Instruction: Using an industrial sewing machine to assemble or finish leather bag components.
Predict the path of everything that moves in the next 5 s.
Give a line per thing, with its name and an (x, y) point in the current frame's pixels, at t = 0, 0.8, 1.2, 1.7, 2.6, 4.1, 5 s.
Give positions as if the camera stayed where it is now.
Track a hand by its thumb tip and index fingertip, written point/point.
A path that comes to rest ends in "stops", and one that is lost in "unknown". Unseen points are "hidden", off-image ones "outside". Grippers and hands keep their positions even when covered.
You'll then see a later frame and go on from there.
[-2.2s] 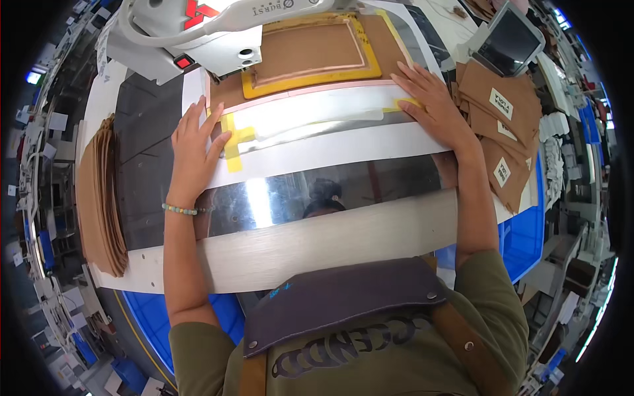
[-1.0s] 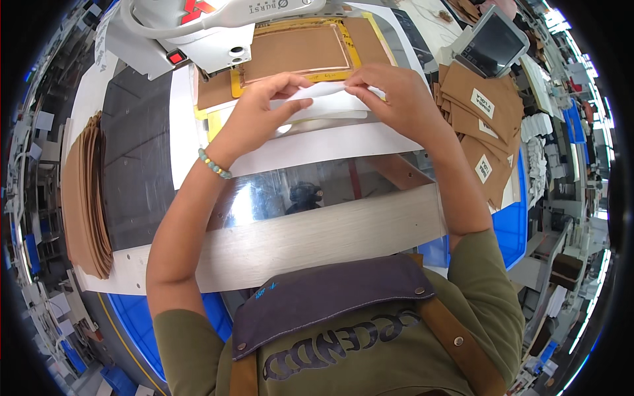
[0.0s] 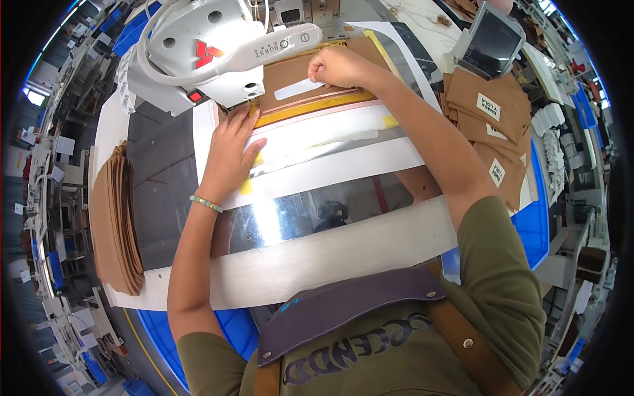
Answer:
brown pocket piece with white label: (485, 99) (485, 99) (482, 98) (384, 45) (293, 85) (298, 84) (292, 97)
thin white strip: (297, 89) (308, 136) hidden hidden hidden hidden hidden
left hand: (261, 139)/(255, 114) (272, 135)/(262, 102) (224, 137)/(213, 118) (225, 131)/(221, 112) (247, 115)/(255, 97) (247, 112)/(243, 102) (243, 100)/(238, 88)
right hand: (315, 78)/(316, 82) (331, 123)/(333, 122) (489, 90)/(491, 85) (394, 44)/(383, 32) (296, 79)/(289, 78) (284, 103)/(259, 111) (290, 91)/(272, 88)

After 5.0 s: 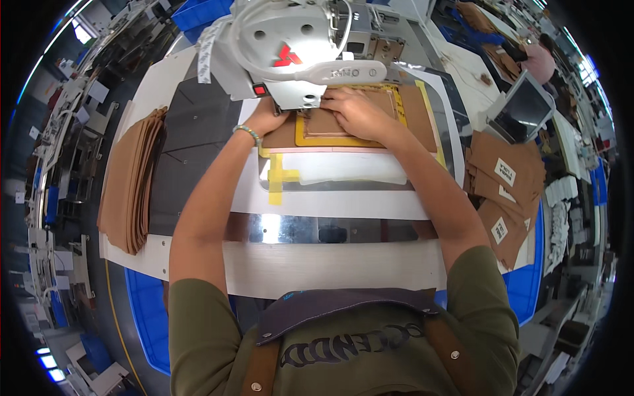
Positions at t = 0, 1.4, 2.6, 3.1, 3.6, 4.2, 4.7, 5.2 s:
large brown fabric panel: (416, 119) (280, 132) (252, 144) (231, 149) (212, 152) (205, 151) (205, 151) (339, 139)
brown pocket piece with white label: (337, 119) (362, 146) (328, 145) (299, 145) (272, 148) (267, 147) (265, 141) (266, 138)
left hand: (291, 108)/(289, 95) (325, 165)/(338, 143) (333, 165)/(339, 142) (327, 164)/(332, 141) (314, 157)/(318, 134) (270, 161)/(278, 141) (287, 189)/(303, 164) (289, 179)/(303, 157)
right hand: (337, 113)/(322, 105) (403, 151)/(391, 134) (381, 147)/(369, 132) (356, 149)/(345, 133) (335, 152)/(326, 134) (339, 156)/(330, 144) (329, 163)/(307, 150) (364, 145)/(350, 134)

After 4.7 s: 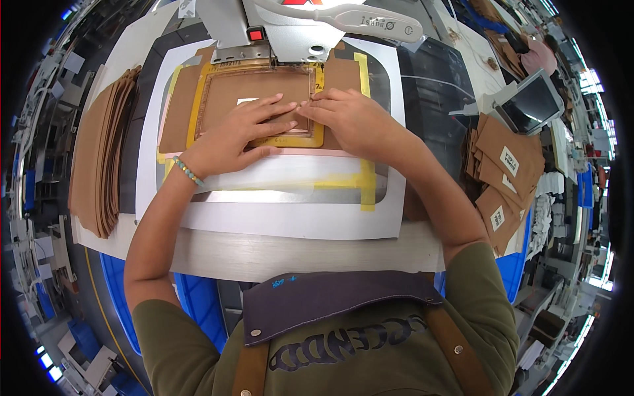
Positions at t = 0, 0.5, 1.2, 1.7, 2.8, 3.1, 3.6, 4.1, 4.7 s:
large brown fabric panel: (180, 109) (339, 100) (341, 73) (342, 70) (225, 70) (274, 75) (273, 69) (252, 58) (119, 216)
brown pocket piece with white label: (256, 95) (257, 91) (260, 60) (280, 58) outside outside outside (70, 336) (136, 243)
left hand: (276, 153)/(295, 125) (279, 141)/(295, 116) (289, 99)/(299, 82) (250, 68)/(256, 56) (246, 65)/(243, 55) (288, 61)/(285, 53) (290, 61)/(288, 61) (206, 50)/(205, 32) (118, 312)/(104, 306)
right hand: (327, 125)/(301, 109) (369, 108)/(352, 95) (372, 104)/(361, 95) (372, 108)/(361, 101) (374, 95)/(369, 84) (378, 90)/(373, 79) (370, 94)/(365, 80) (380, 98)/(371, 91) (374, 98)/(364, 93)

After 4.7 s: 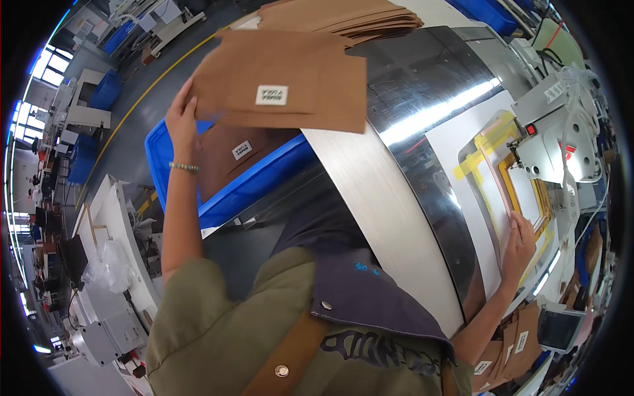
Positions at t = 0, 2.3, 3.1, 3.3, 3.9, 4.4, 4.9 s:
large brown fabric panel: (277, 61) hidden hidden hidden (227, 140) stops
brown pocket piece with white label: (272, 89) hidden hidden hidden hidden (225, 157) (225, 157)
thin white strip: hidden hidden (495, 216) (497, 218) (494, 210) (479, 225) (467, 224)
left hand: (196, 98)/(193, 80) (356, 244)/(490, 150) (485, 216)/(493, 206) (491, 207)/(489, 204) (483, 194)/(489, 187) (334, 128)/(335, 122) (266, 170)/(260, 147)
right hand: (517, 223)/(515, 214) (521, 237)/(528, 218) (502, 225)/(504, 228) (504, 227)/(505, 229) (503, 228)/(502, 230) (489, 225)/(490, 231) (479, 206)/(473, 203)

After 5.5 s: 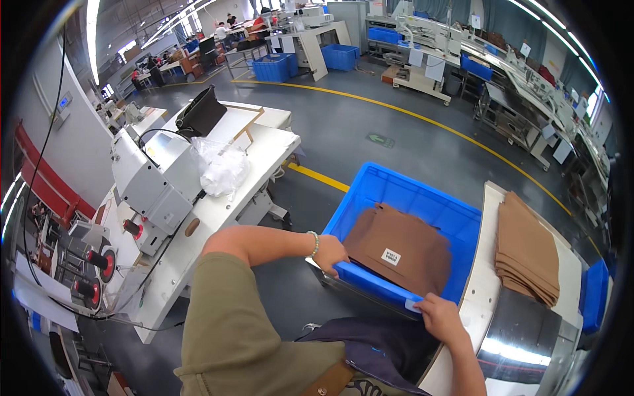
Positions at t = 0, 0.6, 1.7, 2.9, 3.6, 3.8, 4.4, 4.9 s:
thin white strip: (413, 306) (410, 328) (411, 329) hidden (402, 327) (412, 329) stops
right hand: (423, 310)/(416, 308) (422, 328)/(411, 327) (418, 333)/(412, 334) (417, 336)/(412, 336) (412, 331)/(405, 329) (420, 331)/(415, 330) (418, 327)/(414, 325) (423, 329)/(415, 327)

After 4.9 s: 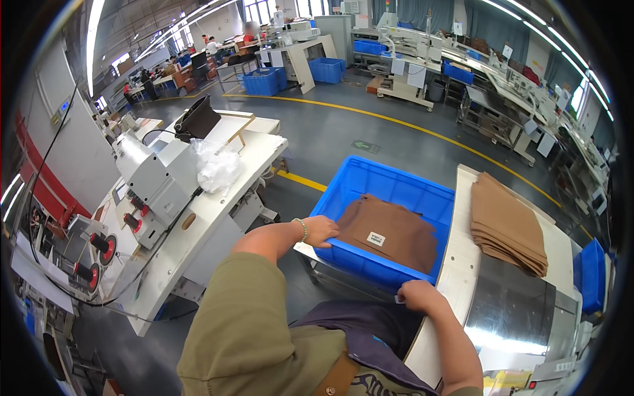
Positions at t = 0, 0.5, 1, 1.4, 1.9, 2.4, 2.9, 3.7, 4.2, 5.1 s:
thin white strip: (399, 299) (399, 300) (399, 300) (399, 301) (398, 300) hidden hidden hidden hidden (452, 348)
left hand: (327, 248)/(329, 236) (326, 248)/(329, 237) (326, 249)/(329, 238) (325, 248)/(328, 238) (327, 248)/(329, 238) (327, 248)/(329, 238) (325, 248)/(328, 238) (327, 248)/(330, 238) (325, 249)/(331, 238) (353, 308)/(364, 305)
right hand: (409, 302)/(402, 302) (408, 303)/(401, 302) (409, 303)/(401, 303) (408, 303)/(400, 302) (408, 304)/(401, 302) (407, 303)/(402, 303) (405, 303)/(401, 302) (408, 305)/(403, 304) (408, 305)/(401, 305) (453, 351)/(455, 340)

